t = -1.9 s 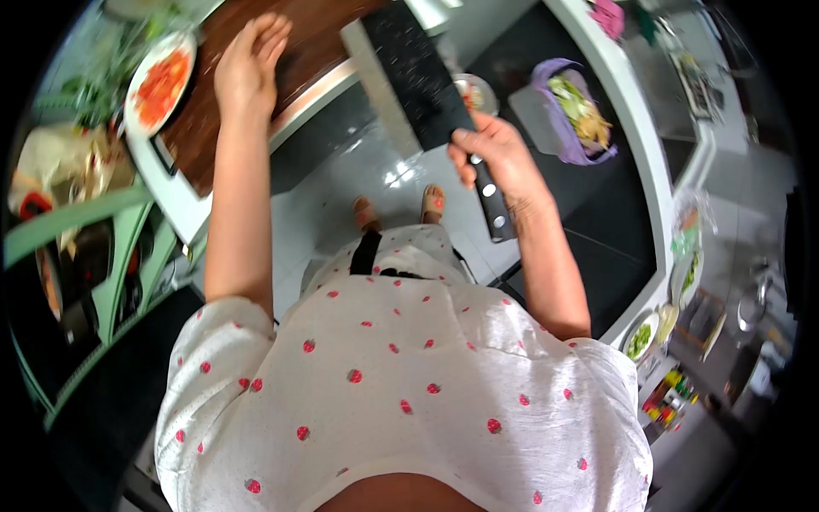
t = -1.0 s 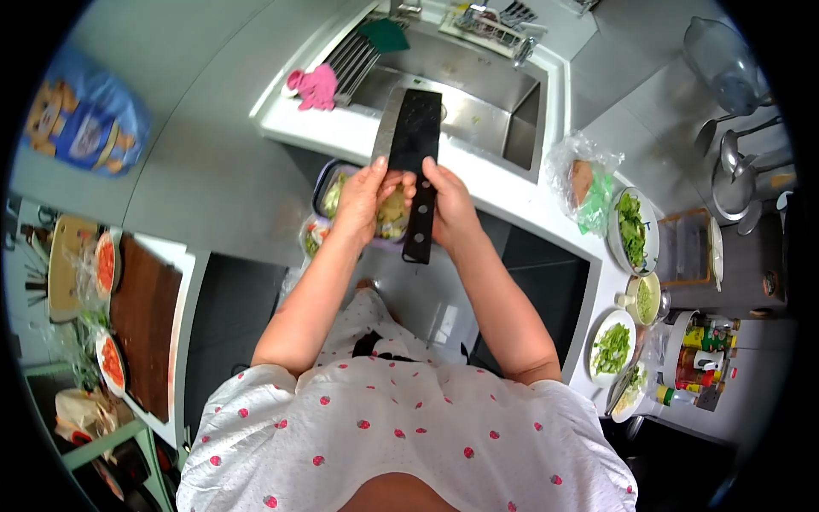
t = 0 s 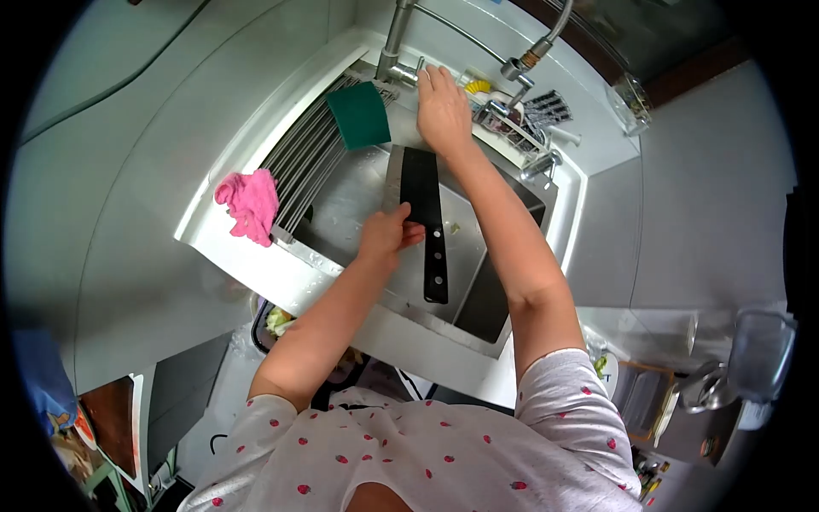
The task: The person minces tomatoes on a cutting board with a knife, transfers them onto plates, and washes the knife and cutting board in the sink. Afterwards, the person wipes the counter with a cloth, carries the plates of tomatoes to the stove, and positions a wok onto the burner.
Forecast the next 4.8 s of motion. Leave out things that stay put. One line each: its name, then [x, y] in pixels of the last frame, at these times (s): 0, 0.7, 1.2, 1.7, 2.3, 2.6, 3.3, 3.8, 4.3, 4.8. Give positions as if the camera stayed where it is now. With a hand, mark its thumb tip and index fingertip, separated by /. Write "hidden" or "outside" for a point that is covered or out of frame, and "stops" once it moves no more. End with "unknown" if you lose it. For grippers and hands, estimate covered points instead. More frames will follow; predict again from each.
black cleaver: [420, 207] [438, 169] [431, 164] [435, 159] [432, 157] [438, 160] [424, 175] [433, 158] [426, 168] [421, 147]
left hand: [406, 203]/[405, 213] [439, 177]/[426, 187] [438, 178]/[438, 182] [438, 178]/[448, 194] [434, 162]/[440, 169] [446, 172]/[450, 182] [472, 114]/[475, 126] [445, 169]/[455, 189] [437, 163]/[444, 164] [438, 142]/[444, 145]
right hand: [429, 97]/[426, 74] [425, 77]/[427, 75] [462, 128]/[453, 131] [469, 176]/[471, 169] [490, 170]/[486, 166] [496, 175]/[492, 171] [488, 195]/[485, 190] [474, 162]/[473, 159] [443, 124]/[439, 131] [431, 104]/[430, 99]

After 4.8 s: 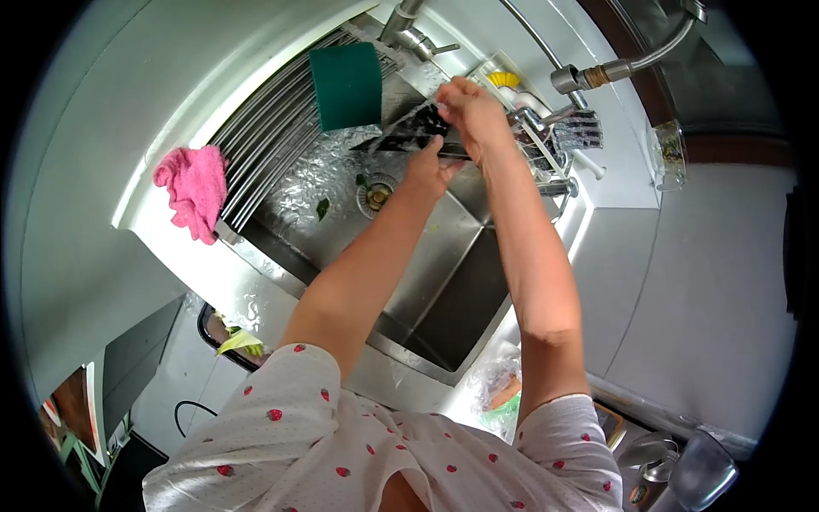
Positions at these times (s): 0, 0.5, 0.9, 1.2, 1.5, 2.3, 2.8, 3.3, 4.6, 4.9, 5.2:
black cleaver: [417, 136] [409, 182] [404, 235] [407, 300] [359, 392] hidden hidden hidden hidden hidden hidden
metal faucet lever: [445, 49] [422, 47] [403, 56] [403, 56] [403, 56] hidden hidden hidden hidden hidden hidden
left hand: [439, 135]/[446, 139] [432, 192]/[435, 197] [430, 244]/[438, 249] [436, 304]/[460, 315] [395, 402]/[419, 392] unknown
right hand: [444, 91]/[444, 82] [420, 57]/[433, 44] [450, 308]/[465, 269] [448, 358]/[483, 328] [402, 430]/[425, 407] unknown

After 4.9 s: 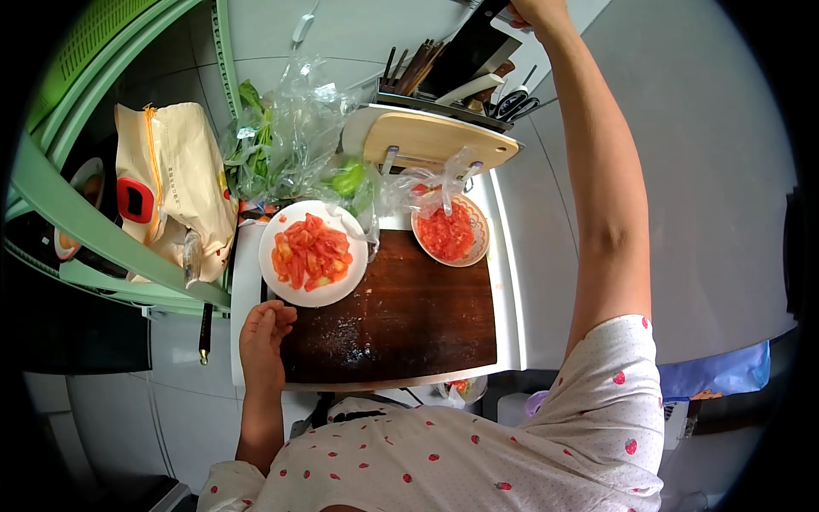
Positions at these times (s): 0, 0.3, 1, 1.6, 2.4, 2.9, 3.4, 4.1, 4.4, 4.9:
black cleaver: [471, 47] [474, 48] [475, 47] [452, 69] hidden hidden hidden hidden hidden hidden
white plate of tomato chunks: [314, 253] [314, 253] [314, 253] [314, 253] [314, 253] [315, 255] [294, 307] [248, 383] [265, 387] [289, 404]
patterned bowl of minced tomato: [449, 229] [449, 229] [449, 229] [449, 229] [449, 229] [451, 234] [454, 253] [442, 331] [437, 389] [426, 479]
left hand: [267, 309]/[278, 304] [271, 311]/[281, 305] [273, 310]/[281, 305] [264, 314]/[275, 307] [266, 292]/[270, 288] [280, 279]/[276, 273] [266, 350]/[261, 337] [238, 422]/[226, 403] [247, 427]/[233, 396] [256, 440]/[254, 402]
right hand: outside/[510, 4] outside/[507, 3] outside/[507, 1] [447, 28]/[471, 45] [424, 255]/[421, 260] [474, 255]/[465, 259] [479, 274]/[475, 274] [467, 353]/[462, 345] [458, 410]/[454, 401] [445, 491]/[444, 480]

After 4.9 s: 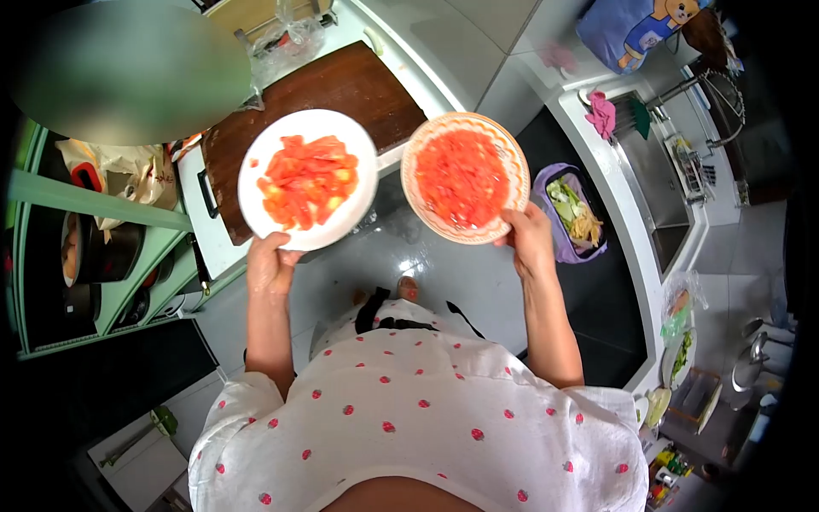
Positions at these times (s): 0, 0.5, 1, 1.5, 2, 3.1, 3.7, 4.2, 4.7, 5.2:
dark wooden cutting board: [307, 115] [307, 115] [307, 115] [307, 115] [307, 115] [307, 115] [307, 115] [307, 115] [307, 115] [379, 96]
white plate of tomato chunks: [308, 179] [372, 154] [407, 183] [487, 197] [568, 297] [607, 453] [619, 446] [617, 448] hidden hidden
patterned bowl of minced tomato: [465, 177] [514, 212] [541, 365] [517, 410] [500, 429] outside outside outside hidden hidden
left hand: [288, 236]/[279, 205] [339, 205]/[332, 173] [333, 217]/[353, 179] [413, 184]/[448, 171] [529, 258]/[552, 259] [580, 429]/[590, 424] [587, 435]/[593, 431] [594, 364]/[593, 355] [328, 189]/[323, 185] [291, 170]/[268, 176]
right hand: [504, 210]/[496, 203] [539, 248]/[533, 242] [518, 379]/[517, 366] [471, 423]/[476, 411] [449, 438]/[458, 436] outside outside [554, 401]/[549, 394] [531, 236]/[526, 234] [473, 123]/[486, 114]

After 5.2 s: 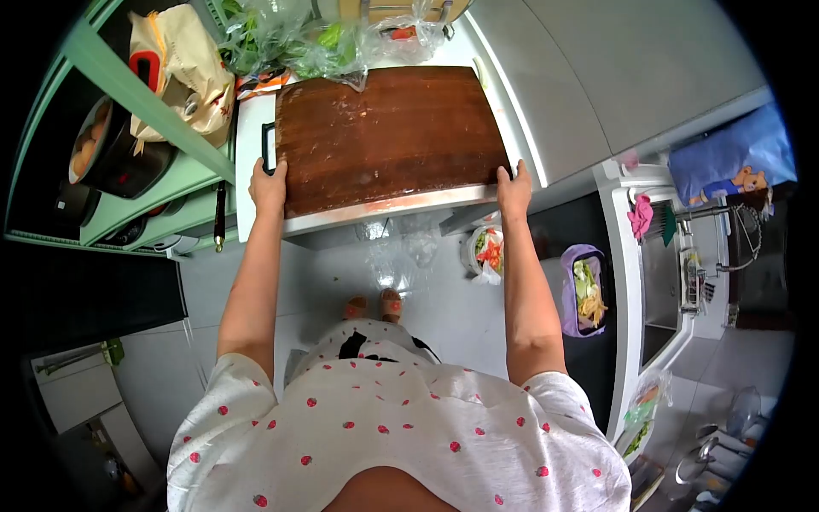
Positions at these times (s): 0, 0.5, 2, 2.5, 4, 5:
dark wooden cutting board: [386, 138] [402, 143] [577, 354] [649, 324] [666, 297] [664, 305]
left hand: [283, 162]/[260, 159] [289, 175]/[265, 168] [466, 386]/[466, 339] [632, 327]/[632, 301] [658, 322]/[651, 315] [656, 295]/[644, 307]
right hand: [500, 169]/[520, 162] [496, 186]/[514, 177] [603, 393]/[598, 384] [651, 374]/[648, 367] [691, 254]/[697, 245] [678, 268]/[673, 267]

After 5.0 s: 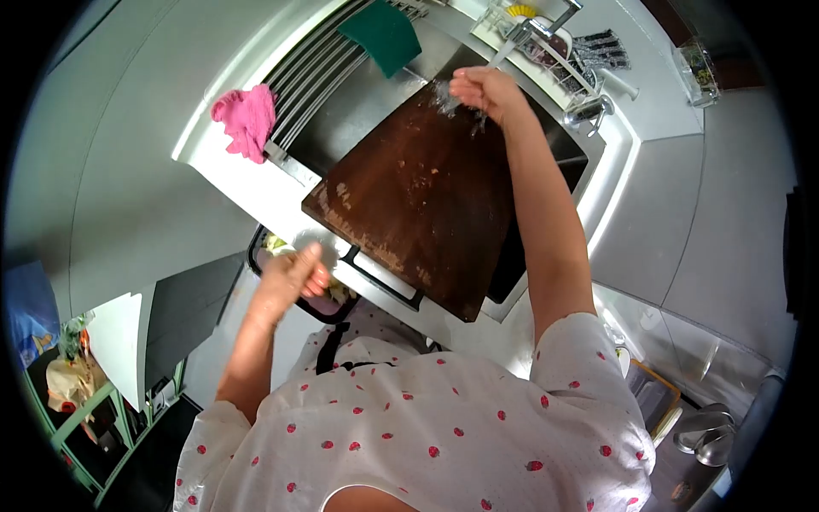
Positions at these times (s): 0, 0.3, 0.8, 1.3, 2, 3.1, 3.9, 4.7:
dark wooden cutting board: [422, 198] [407, 202] [415, 174] [433, 152] [415, 127] [419, 120] [390, 127] [394, 181]
green scouring pad: [381, 36] [375, 32] [461, 52] [355, 33] [362, 27] [371, 130] [464, 133] [447, 89]
left hand: [319, 244]/[324, 275] [364, 265]/[382, 276] [363, 185]/[375, 196] [348, 26]/[364, 49] [348, 22]/[362, 46] [325, 15]/[340, 36] [284, 44]/[303, 59] [296, 205]/[299, 219]
right hand: [464, 68]/[455, 73] [385, 68]/[393, 24] [472, 55]/[467, 50] [398, 78]/[391, 45] [406, 58]/[403, 40] [429, 186]/[435, 147] [465, 154]/[460, 153] [463, 89]/[457, 77]

